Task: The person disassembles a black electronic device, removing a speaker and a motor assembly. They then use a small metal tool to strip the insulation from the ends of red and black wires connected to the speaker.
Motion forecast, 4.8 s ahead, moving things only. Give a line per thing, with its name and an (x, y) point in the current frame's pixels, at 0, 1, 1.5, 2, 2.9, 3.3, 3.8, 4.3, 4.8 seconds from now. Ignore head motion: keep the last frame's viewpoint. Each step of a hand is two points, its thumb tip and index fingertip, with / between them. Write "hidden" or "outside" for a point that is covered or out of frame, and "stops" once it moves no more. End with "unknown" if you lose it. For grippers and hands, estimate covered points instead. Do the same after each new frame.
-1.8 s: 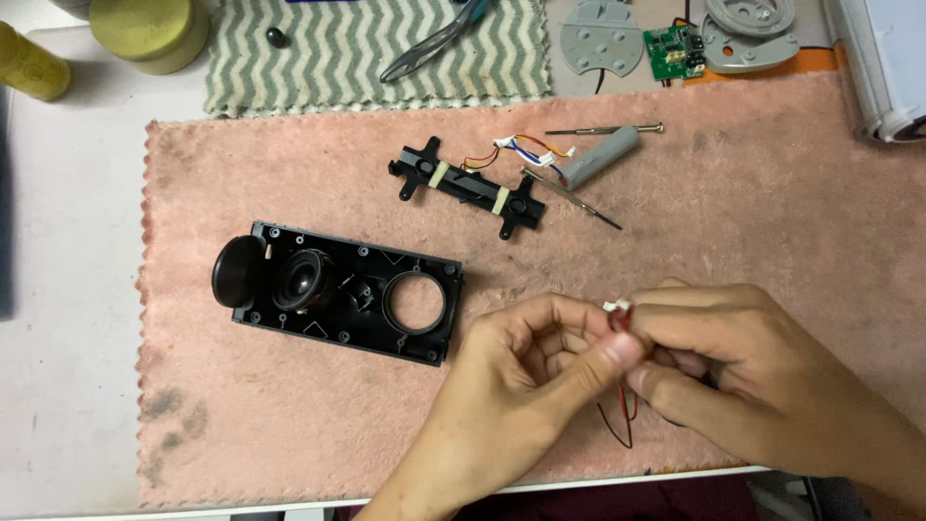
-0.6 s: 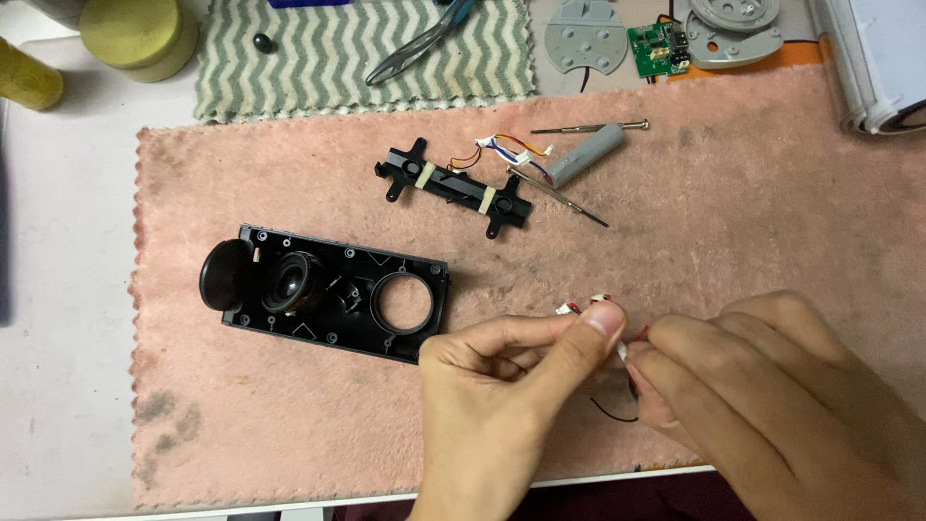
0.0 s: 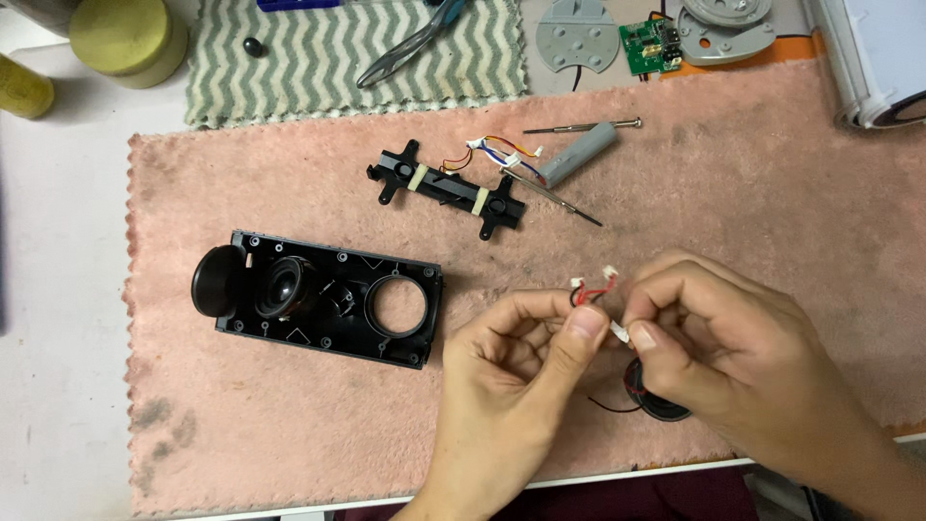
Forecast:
short red and black wires with white connectors: (590, 294) (595, 316) (595, 315) (587, 312) (577, 322) (592, 313) (560, 324) (570, 375) (587, 305)
scrap of white tape: (619, 333) (604, 338) hidden hidden hidden hidden hidden (613, 370) hidden
left hand: (599, 334)/(597, 311) (610, 354)/(599, 338) (610, 344)/(598, 334) (602, 345)/(586, 326) (597, 346)/(587, 339) (611, 352)/(606, 348) (579, 341)/(574, 331) (592, 373)/(586, 371) (595, 344)/(578, 336)
right hand: (637, 333)/(641, 346) (642, 360)/(618, 339) (630, 340)/(631, 338) (620, 332)/(627, 336) (633, 357)/(617, 327) (624, 332)/(627, 330) (599, 346)/(611, 336) (634, 376)/(642, 392) (610, 335)/(611, 332)

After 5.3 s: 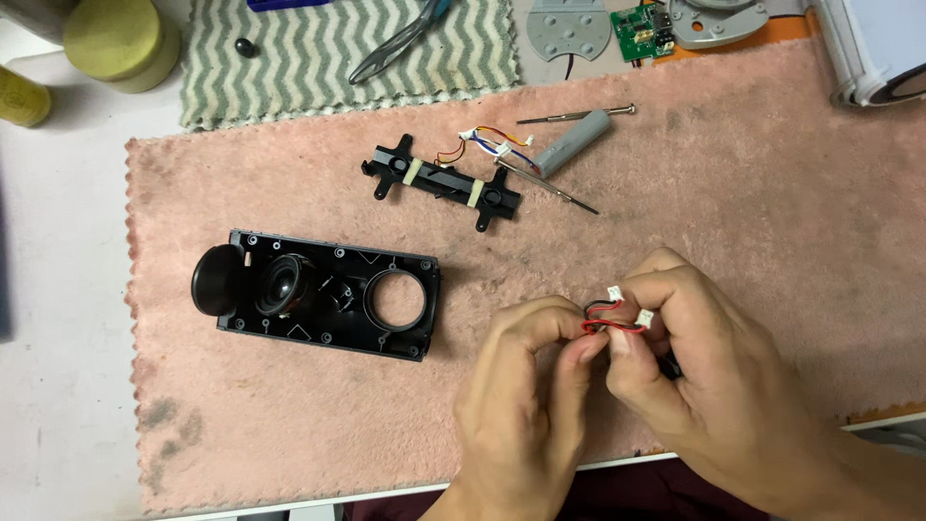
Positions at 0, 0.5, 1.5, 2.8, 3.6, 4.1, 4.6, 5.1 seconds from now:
round black speaker with red lead: hidden hidden (649, 384) hidden hidden hidden hidden (596, 439)
short red and black wires with white connectors: (605, 318) (600, 329) (627, 325) (630, 232) (624, 334) (653, 448) (688, 488) (622, 390)
scrap of white tape: hidden hidden hidden (667, 249) hidden hidden hidden (662, 195)
left hand: (587, 342)/(580, 331) (582, 348)/(574, 330) (618, 340)/(603, 329) (628, 257)/(635, 243) (663, 334)/(670, 313) (708, 471)/(727, 454) (721, 469)/(744, 453) (653, 366)/(670, 348)
right hand: (615, 338)/(623, 318) (600, 339)/(609, 329) (654, 332)/(641, 327) (769, 230)/(692, 197) (685, 301)/(666, 294) (701, 336)/(654, 345) (658, 285)/(614, 300) (686, 195)/(670, 167)

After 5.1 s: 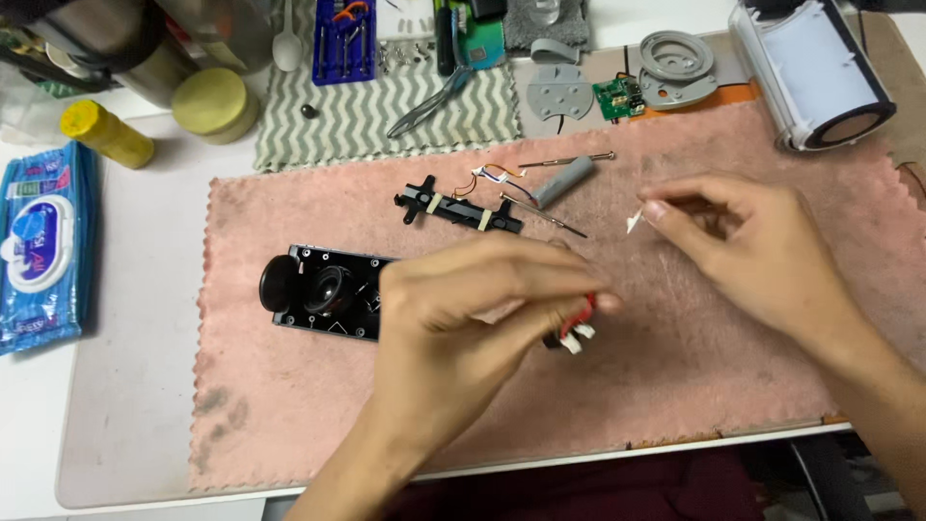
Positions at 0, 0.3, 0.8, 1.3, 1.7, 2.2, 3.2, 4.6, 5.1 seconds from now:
round black speaker with red lead: (556, 334) (530, 300) (577, 293) (607, 318) (609, 327) (609, 334) (653, 267) stops
short red and black wires with white connectors: (579, 318) (521, 276) (413, 289) (374, 252) (372, 260) (383, 259) (485, 287) (633, 324) (606, 314)
scrap of white tape: (634, 220) (578, 361) (551, 345) (567, 362) (571, 375) (598, 378) (635, 333) (660, 325) (641, 332)
left hand: (598, 302)/(606, 287) (539, 258)/(542, 254) (424, 258)/(428, 259) (387, 237)/(361, 262) (390, 248)/(366, 271) (398, 256)/(370, 271) (492, 307)/(482, 280) (634, 328)/(634, 325) (618, 323)/(624, 338)
right hand: (652, 219)/(639, 199) (589, 356)/(565, 267) (556, 341)/(553, 263) (572, 376)/(588, 282) (584, 383)/(584, 286) (602, 377)/(580, 296) (652, 322)/(633, 238) (674, 332)/(676, 279) (663, 343)/(693, 245)

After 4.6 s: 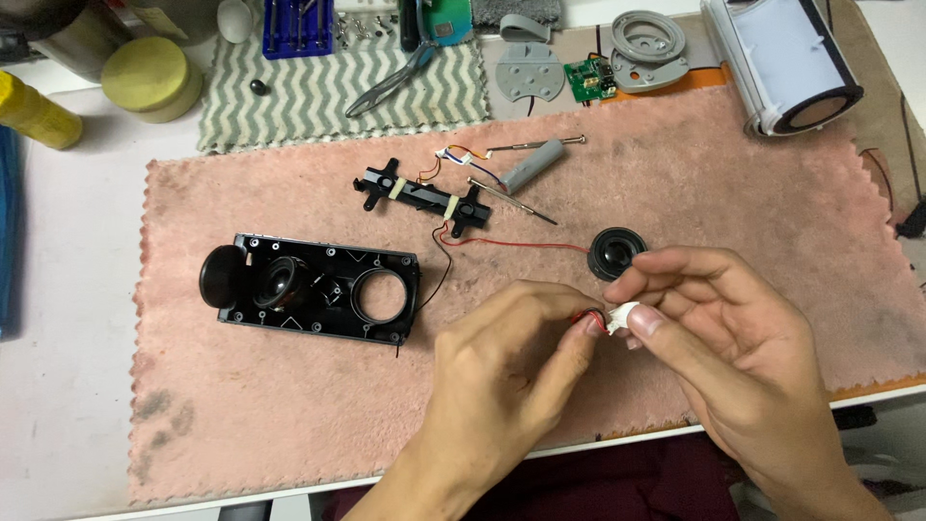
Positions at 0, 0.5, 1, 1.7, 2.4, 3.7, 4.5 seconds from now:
short red and black wires with white connectors: (593, 317) (568, 307) (552, 303) (553, 311) (552, 299) (540, 298) (539, 288)
scrap of white tape: (624, 316) (605, 327) (594, 316) (569, 236) (546, 161) stops
black plastic bracket with tape bands: (422, 197) (422, 197) (422, 197) (422, 197) (422, 197) (422, 197) (453, 206)
left hand: (595, 322)/(595, 318) (580, 315)/(586, 331) (555, 305)/(563, 310) (566, 317)/(566, 296) (561, 307)/(552, 292) (491, 364)/(487, 332) (457, 144)/(462, 131)
right hand: (637, 324)/(639, 269) (625, 336)/(657, 233) (622, 329)/(598, 277) (558, 150)/(556, 135) (570, 286)/(537, 230) (583, 309)/(575, 297) (556, 76)/(534, 78)

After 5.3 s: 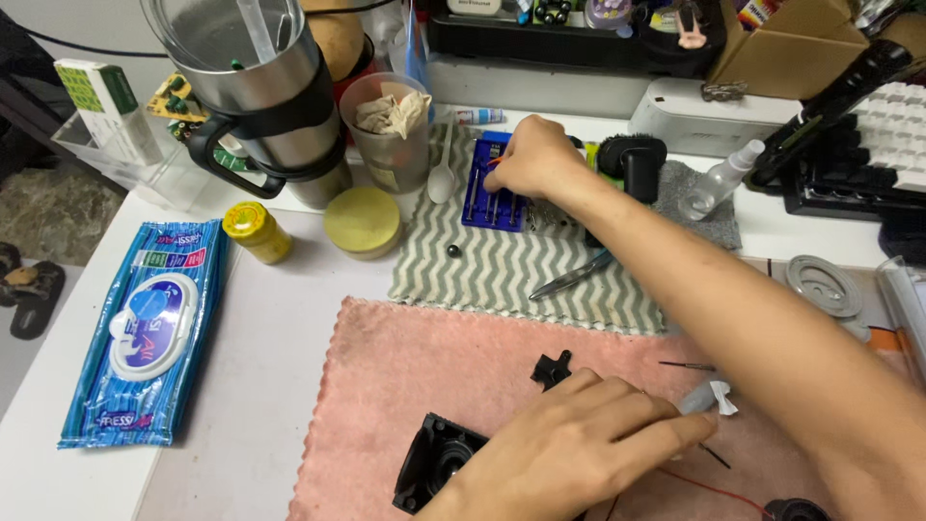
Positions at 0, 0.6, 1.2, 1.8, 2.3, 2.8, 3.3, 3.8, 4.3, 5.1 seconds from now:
thin metal tool: hidden hidden hidden hidden hidden hidden (678, 65) (722, 444) (737, 487) (735, 486)
multicolored wires with white connectors: hidden hidden hidden hidden hidden hidden (627, 392) (662, 413) (679, 437) (682, 444)
black plastic bracket with tape bands: (561, 376) (570, 388) (577, 395) (574, 384) (599, 394) (599, 389) (635, 424) (654, 442) (603, 382) (603, 382)
left hand: (638, 450)/(711, 418) (685, 484)/(709, 471) (669, 482)/(707, 476) (683, 465)/(692, 462) (675, 448)/(696, 444) (680, 431)/(681, 434) (633, 392)/(639, 364) (677, 427)/(679, 401) (694, 452)/(701, 422) (699, 457)/(697, 420)
right hand: (482, 185)/(503, 182) (488, 182)/(500, 162) (492, 179)/(503, 184) (475, 211)/(482, 204) outside outside (685, 82)/(687, 111) (729, 459)/(704, 437) (722, 488)/(708, 449) (727, 489)/(707, 450)

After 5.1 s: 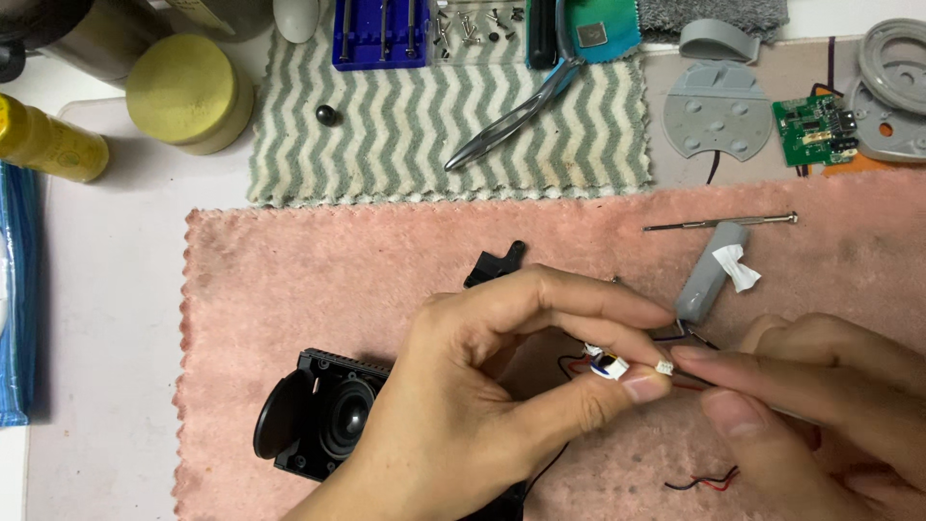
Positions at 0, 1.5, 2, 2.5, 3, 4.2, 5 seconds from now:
thin metal tool: (731, 392) (679, 357) (676, 357) (667, 350) (664, 340) (667, 348) (658, 346)
multicolored wires with white connectors: (628, 368) (608, 340) (609, 341) (604, 347) (597, 338) (600, 346) (597, 354)
left hand: (655, 389)/(661, 321) (626, 355)/(648, 339) (628, 363)/(651, 339) (634, 362)/(650, 340) (629, 347)/(645, 328) (632, 353)/(647, 333) (634, 349)/(644, 337)
right hand: (718, 395)/(691, 345) (692, 375)/(663, 326) (693, 370)/(663, 327) (695, 364)/(660, 328) (690, 357)/(663, 318) (688, 364)/(666, 323) (679, 357)/(655, 318)

